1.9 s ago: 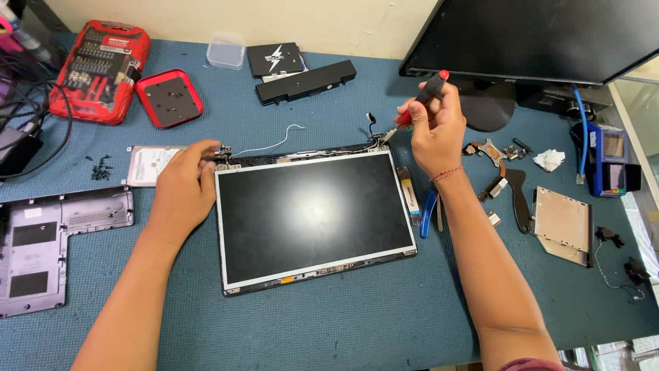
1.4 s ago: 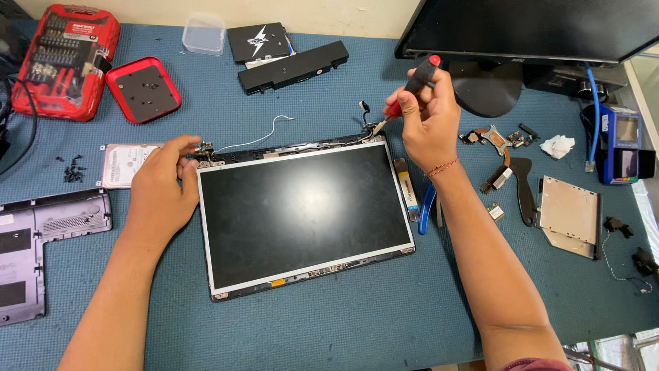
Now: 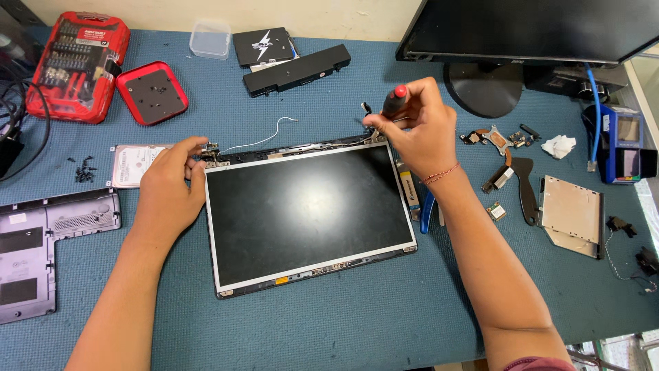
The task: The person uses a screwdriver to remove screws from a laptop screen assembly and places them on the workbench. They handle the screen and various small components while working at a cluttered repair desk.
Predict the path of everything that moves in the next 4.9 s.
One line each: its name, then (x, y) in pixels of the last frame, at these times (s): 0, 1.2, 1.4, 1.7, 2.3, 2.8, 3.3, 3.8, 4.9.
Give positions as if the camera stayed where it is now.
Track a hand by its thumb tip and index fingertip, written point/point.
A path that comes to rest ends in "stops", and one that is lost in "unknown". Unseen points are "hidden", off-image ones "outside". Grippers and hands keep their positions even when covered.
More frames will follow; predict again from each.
red and black screwdriver: (391, 106) (400, 96) (400, 98) (383, 104) (407, 100) (404, 91) (398, 96) (403, 94) (403, 99)
left hand: (200, 164)/(205, 141) (199, 162)/(205, 138) (242, 153)/(250, 128) (382, 116)/(405, 81) (419, 98)/(421, 91) (420, 94)/(427, 60) (419, 103)/(399, 95) (409, 103)/(426, 84) (421, 102)/(414, 90)
right hand: (370, 115)/(406, 101) (376, 113)/(403, 100) (378, 116)/(400, 106) (375, 125)/(383, 119) (387, 136)/(382, 101) (392, 110)/(390, 90) (380, 131)/(387, 84) (393, 117)/(388, 86) (378, 132)/(388, 98)

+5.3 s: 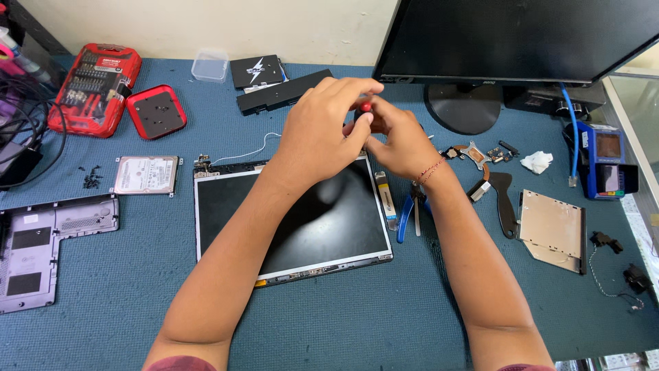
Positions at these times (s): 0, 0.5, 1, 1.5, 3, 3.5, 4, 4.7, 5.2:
red and black screwdriver: (364, 111) (369, 109) (464, 74) (466, 77) (371, 128) (390, 110) (392, 104) (383, 107) (383, 114)
small metal hinge bracket: (352, 148) (352, 148) (352, 148) (352, 148) hidden hidden (359, 134) (371, 137) (367, 149)
left hand: (372, 117)/(375, 94) (381, 108)/(361, 97) (358, 112)/(363, 99) (365, 95)/(375, 87) (363, 104)/(369, 88) (363, 123)/(363, 98) (340, 139)/(341, 134) (352, 133)/(352, 132) (352, 137)/(349, 146)
right hand: (356, 137)/(352, 110) (357, 137)/(358, 127) (438, 86)/(461, 47) (442, 87)/(469, 47) (360, 138)/(354, 121) (367, 126)/(373, 129) (365, 131)/(365, 134) (363, 125)/(368, 139) (365, 136)/(374, 146)

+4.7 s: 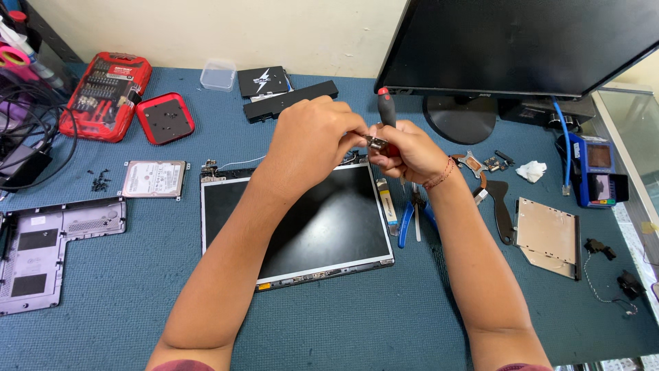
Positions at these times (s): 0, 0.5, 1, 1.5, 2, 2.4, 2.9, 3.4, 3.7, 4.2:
red and black screwdriver: (387, 115) (387, 122) (391, 121) (387, 127) (377, 134) (369, 140) (369, 141) (365, 138) (356, 140) (359, 137)
black display cable with connector: hidden hidden hidden hidden hidden hidden hidden hidden (342, 155) (338, 134)
left hand: (359, 140)/(358, 139) (358, 144)/(355, 152) (363, 154)/(352, 154) (365, 153)/(347, 151) (364, 149)/(349, 149) (365, 149)/(348, 147) (366, 149)/(350, 147) (359, 146)/(346, 151) (340, 165)/(331, 155) (316, 159)/(310, 157)
right hand: (368, 133)/(373, 146) (369, 143)/(378, 152) (381, 136)/(388, 138) (383, 137)/(388, 141) (359, 154)/(358, 157) (360, 152)/(368, 156) (360, 154)/(367, 157) (355, 149)/(353, 148) (348, 151)/(348, 148) (342, 142)/(343, 142)

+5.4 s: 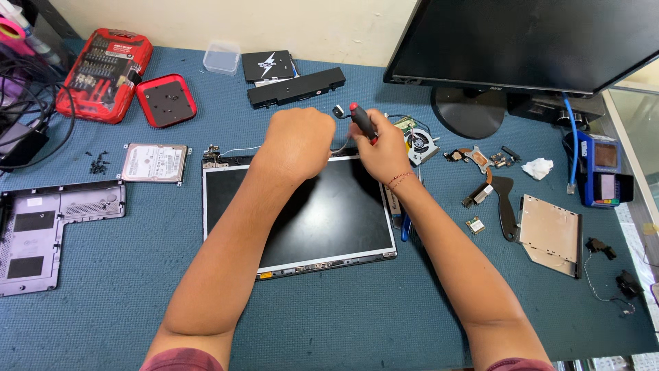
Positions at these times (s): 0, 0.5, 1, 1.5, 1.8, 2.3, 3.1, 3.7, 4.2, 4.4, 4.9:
red and black screwdriver: (364, 124) (348, 149) (327, 149) (329, 146) (327, 147) (328, 144) (334, 141) (332, 142) (336, 143) (343, 134) (333, 144)
black display cable with connector: (340, 113) (324, 136) (309, 157) (311, 155) stops
left hand: (323, 149)/(317, 143) (296, 165)/(297, 156) stops
right hand: (356, 134)/(353, 128) (349, 162)/(350, 161) (329, 160)/(337, 157) (333, 158)/(335, 153) (331, 156)/(335, 153) (331, 152)/(335, 152) (329, 153)/(336, 154) (328, 153)/(335, 153) (332, 153)/(335, 147) (337, 144)/(342, 145) (332, 157)/(339, 154)

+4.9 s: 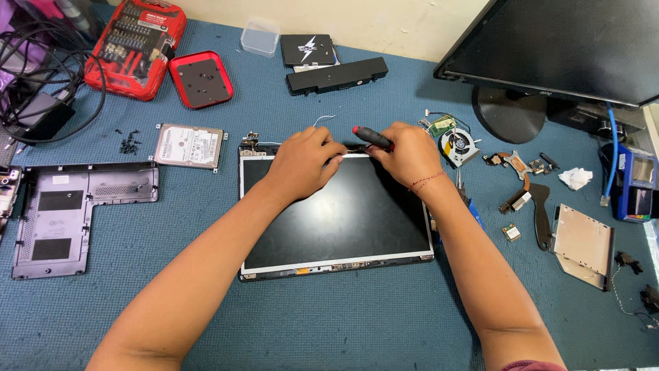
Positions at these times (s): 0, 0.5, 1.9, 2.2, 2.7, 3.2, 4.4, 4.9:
red and black screwdriver: (375, 138) (368, 140) (374, 135) (375, 136) (378, 132) (372, 133) (389, 129) (365, 152)
left hand: (339, 159)/(339, 154) (339, 158)/(339, 154) (342, 156)/(341, 152) (345, 149)/(341, 151) (345, 141)/(338, 141) (349, 143)/(341, 142) (335, 159)/(338, 154) (297, 147)/(304, 138)
right hand: (372, 152)/(380, 150) (371, 154)/(375, 151) (367, 147)/(371, 145) (367, 147)/(371, 146) (371, 146)/(369, 140) (369, 147)/(374, 144) (373, 143)/(383, 144) (359, 164)/(357, 152)

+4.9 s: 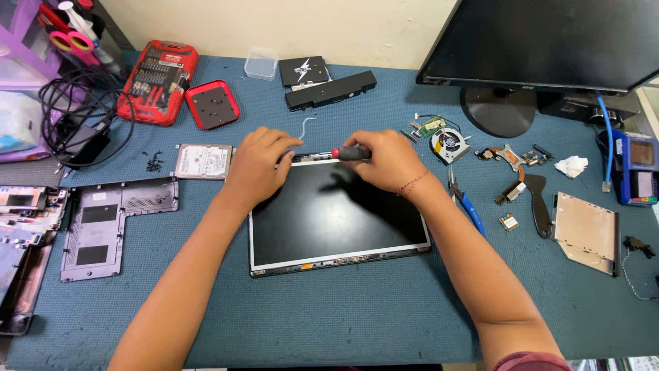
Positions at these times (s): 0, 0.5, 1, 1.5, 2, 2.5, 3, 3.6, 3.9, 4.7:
red and black screwdriver: (354, 154) (321, 156) (328, 143) (361, 135) (329, 123) (270, 96) (279, 123) (276, 123) (273, 123) (255, 117)
left hand: (294, 154)/(299, 145) (250, 140)/(270, 136) (245, 140)/(253, 129) (248, 141)/(255, 130) (241, 141)/(247, 125) (239, 147)/(250, 136) (238, 151)/(252, 145) (239, 151)/(251, 148) (240, 152)/(251, 148) (239, 110)/(261, 107)
right hand: (349, 165)/(348, 154) (327, 163)/(328, 157) (332, 152)/(332, 143) (360, 151)/(363, 147) (322, 137)/(319, 128) (260, 115)/(261, 98) (273, 130)/(272, 119) (269, 132)/(269, 117) (266, 132)/(267, 118) (256, 141)/(260, 138)

